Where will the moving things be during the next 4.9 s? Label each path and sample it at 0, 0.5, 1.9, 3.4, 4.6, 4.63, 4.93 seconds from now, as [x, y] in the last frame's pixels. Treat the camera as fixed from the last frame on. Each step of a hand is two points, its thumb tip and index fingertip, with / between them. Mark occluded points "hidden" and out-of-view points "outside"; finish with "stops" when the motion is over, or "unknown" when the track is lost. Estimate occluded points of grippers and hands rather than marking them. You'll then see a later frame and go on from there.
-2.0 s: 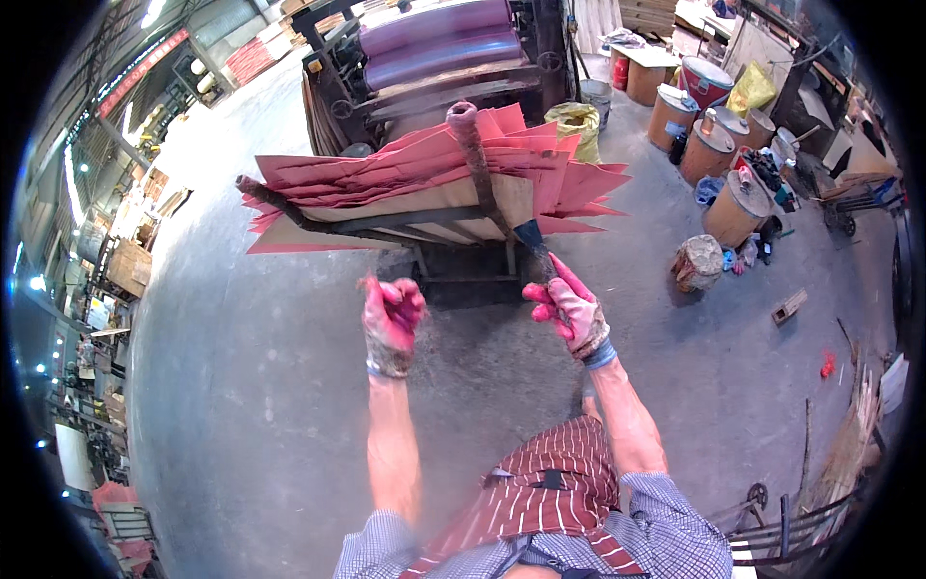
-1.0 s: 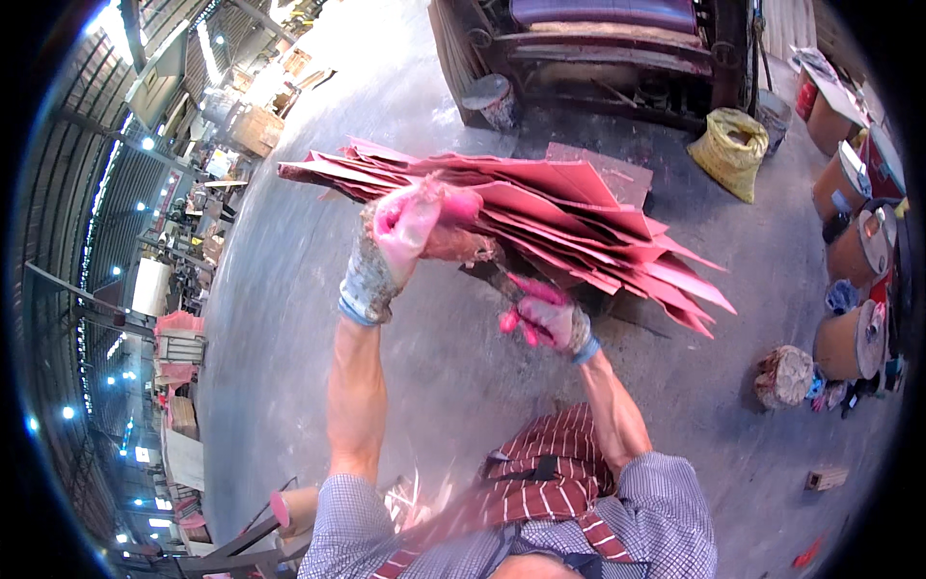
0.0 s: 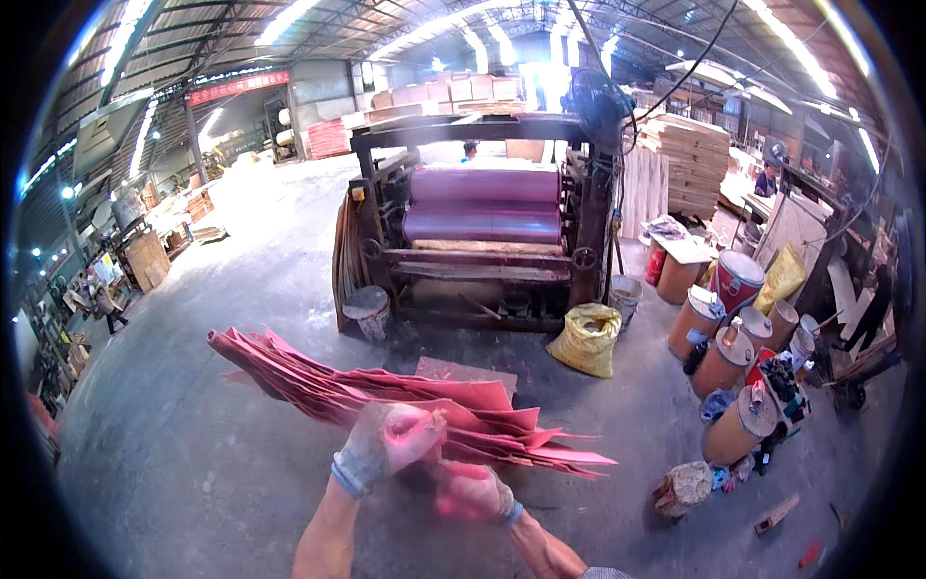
metal putty scraper: [438, 459] [439, 457] [435, 465] [436, 450] [432, 437] [433, 439] [439, 450]
left hand: [439, 419]/[437, 435] [384, 374]/[433, 395] [419, 379]/[431, 397] [416, 381]/[430, 386] [400, 361]/[415, 402] [397, 363]/[409, 404] [393, 357]/[411, 393]
right hand: [451, 481]/[433, 463] [470, 471]/[444, 454] [463, 474]/[433, 466] [453, 488]/[449, 473] [463, 465]/[451, 439] [464, 467]/[453, 442] [471, 493]/[468, 476]

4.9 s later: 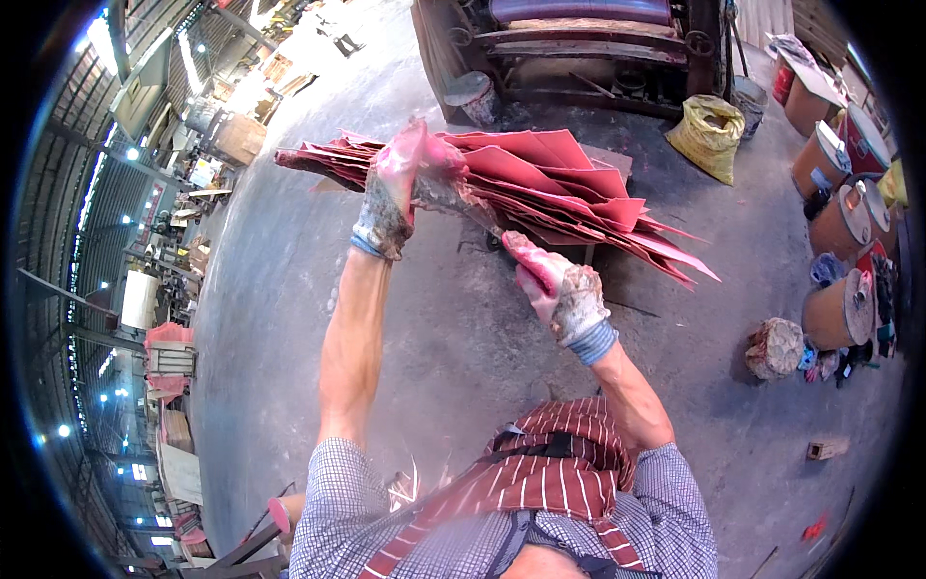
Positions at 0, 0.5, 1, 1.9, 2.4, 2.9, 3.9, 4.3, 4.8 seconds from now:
metal putty scraper: [491, 226] [520, 229] [471, 205] [527, 235] [528, 226] [528, 217] [513, 243] [482, 239] [480, 230]
left hand: [413, 121]/[443, 158] [419, 136]/[432, 161] [406, 132]/[432, 163] [412, 117]/[428, 156] [444, 108]/[455, 139] [450, 117]/[470, 159] [428, 132]/[451, 155] [420, 132]/[451, 161] [418, 130]/[450, 161]
right hand: [524, 279]/[523, 258] [542, 273]/[535, 242] [499, 237]/[489, 203] [542, 265]/[540, 239] [533, 213]/[536, 209] [540, 232]/[542, 232] [525, 270]/[518, 243] [499, 267]/[491, 232] [502, 251]/[487, 226]

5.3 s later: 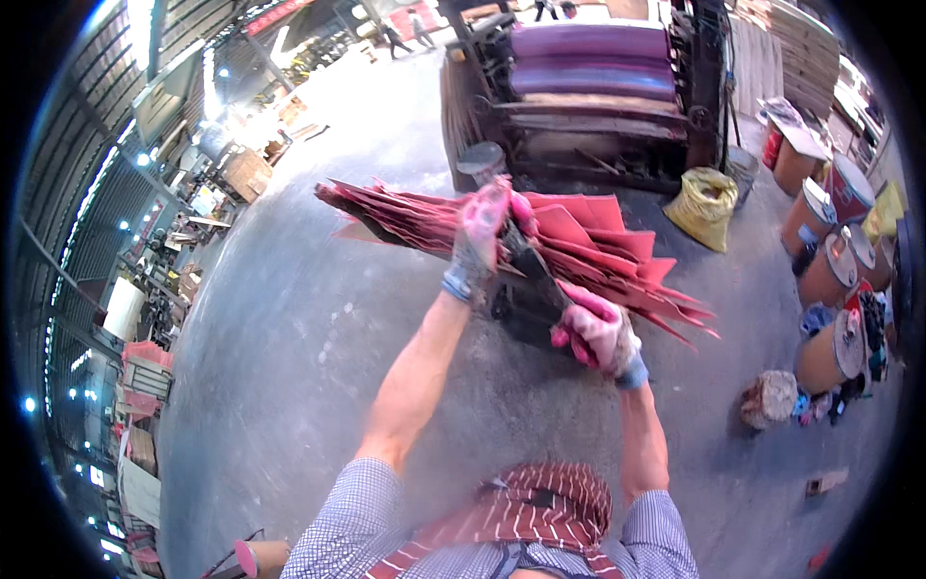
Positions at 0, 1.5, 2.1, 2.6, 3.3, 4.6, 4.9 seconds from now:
metal putty scraper: [546, 285] [550, 301] [540, 285] [531, 287] [538, 307] [525, 264] [565, 318]
left hand: [497, 181]/[521, 215] [516, 195]/[522, 226] [523, 192]/[525, 223] [518, 170]/[535, 204] [480, 209]/[502, 228] [499, 217]/[506, 205] [517, 276]/[528, 271]
right hand: [575, 313]/[561, 285] [568, 321]/[559, 298] [551, 330]/[552, 298] [538, 330]/[540, 300] [534, 338]/[551, 310] [521, 304]/[532, 277] [570, 367]/[579, 342]

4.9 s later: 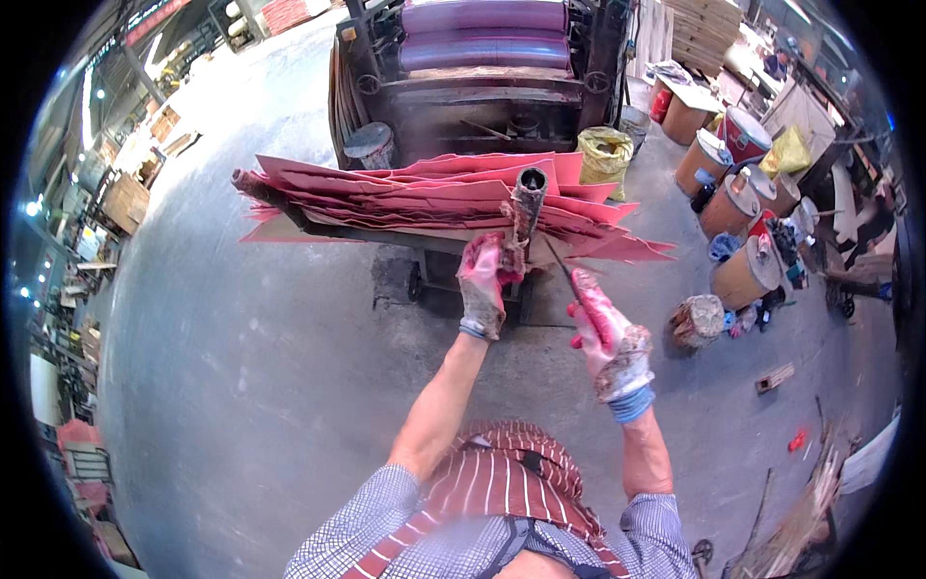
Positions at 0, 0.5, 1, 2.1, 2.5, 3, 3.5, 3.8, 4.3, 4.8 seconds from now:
metal putty scraper: [564, 269] [588, 238] [556, 238] [551, 224] [535, 243] [525, 232] [537, 251] hidden hidden hidden
clump of dried glue scrapings: [509, 258] [539, 257] [552, 252] [560, 254] [549, 255] [546, 250] [542, 257] [542, 252] [533, 257] [524, 261]
left hand: [485, 239]/[493, 233] [510, 225]/[544, 237] [524, 220]/[567, 230] [534, 218]/[569, 226] [537, 218]/[572, 232] [534, 212]/[567, 222] [523, 219]/[558, 230] [516, 219]/[547, 226] [505, 220]/[539, 218] [505, 221]/[539, 237]
right hand: [583, 315]/[582, 290] [613, 293]/[617, 267] [558, 276]/[572, 275] [571, 275]/[562, 248] [540, 276]/[558, 277] [544, 262]/[552, 262] [558, 277]/[564, 275] [587, 251]/[600, 259] [546, 258]/[548, 257] [551, 274]/[550, 269]

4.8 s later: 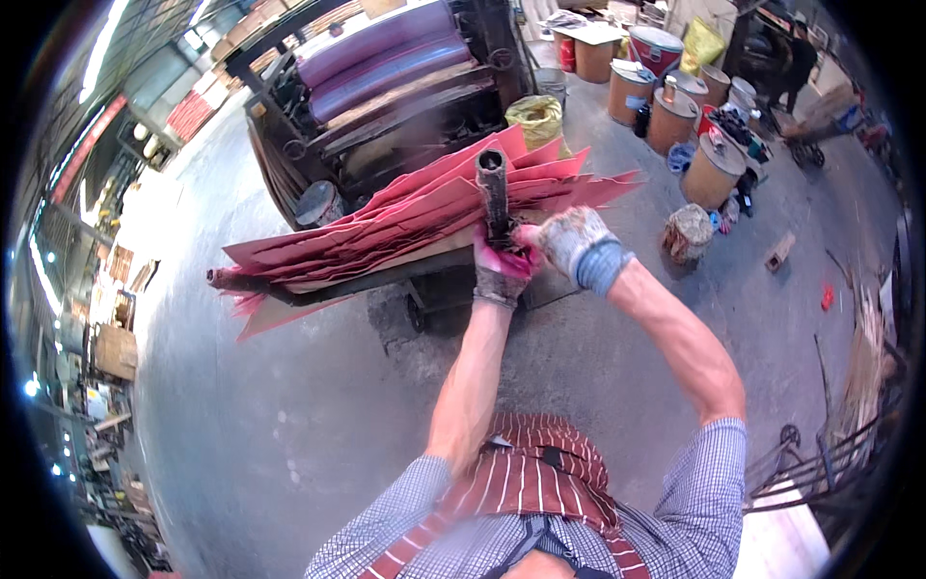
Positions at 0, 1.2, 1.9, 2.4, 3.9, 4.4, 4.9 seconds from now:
metal putty scraper: hidden [459, 202] [427, 186] hidden hidden hidden [453, 221]
clump of dried glue scrapings: [509, 246] [523, 264] [539, 240] hidden [528, 241] [520, 239] [526, 256]
left hand: [476, 218]/[513, 218] [496, 230]/[530, 241] [512, 211]/[547, 205] [499, 208]/[522, 194] [502, 209]/[536, 200] [497, 204]/[529, 194] [503, 222]/[534, 215]
right hand: [540, 245]/[536, 242] [548, 173]/[498, 245] [435, 143]/[457, 163] [441, 194]/[456, 205] [465, 85]/[487, 122] [468, 179]/[472, 194] [471, 210]/[483, 239]

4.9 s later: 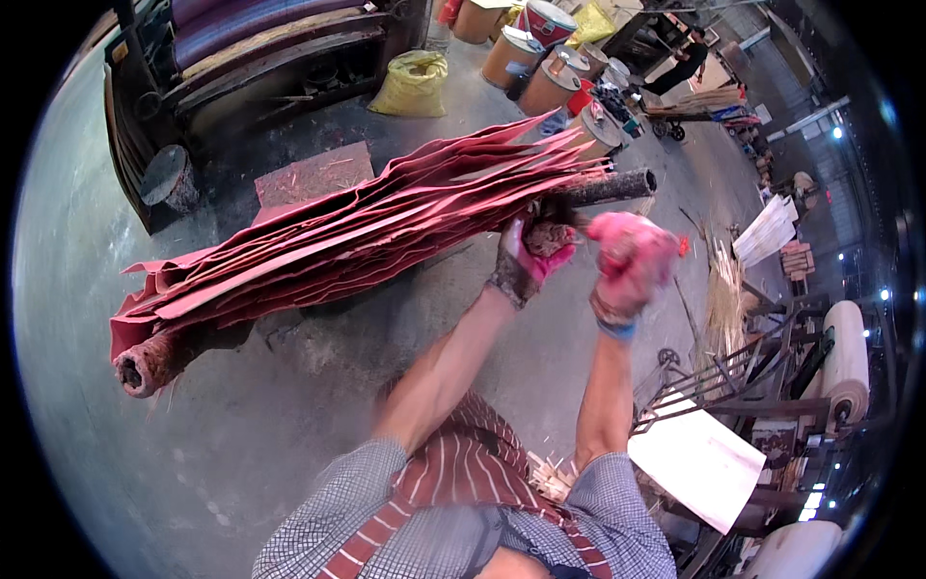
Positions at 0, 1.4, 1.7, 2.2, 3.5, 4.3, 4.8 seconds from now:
metal putty scraper: [579, 221] hidden [642, 215] hidden [709, 157] hidden hidden
clump of dried glue scrapings: [547, 239] [521, 233] [538, 228] [517, 232] [501, 254] [480, 252] [484, 275]
left hand: [520, 202]/[553, 197] [511, 206]/[527, 210] [526, 211]/[531, 208] [502, 194]/[524, 194] [483, 248]/[484, 236] [461, 256]/[454, 246] [458, 267]/[456, 257]
right hand: [652, 229]/[618, 246] [621, 279]/[592, 291] [670, 260]/[644, 269] [653, 250]/[638, 263] [723, 100]/[711, 117] [584, 86]/[547, 107] [603, 65]/[592, 128]

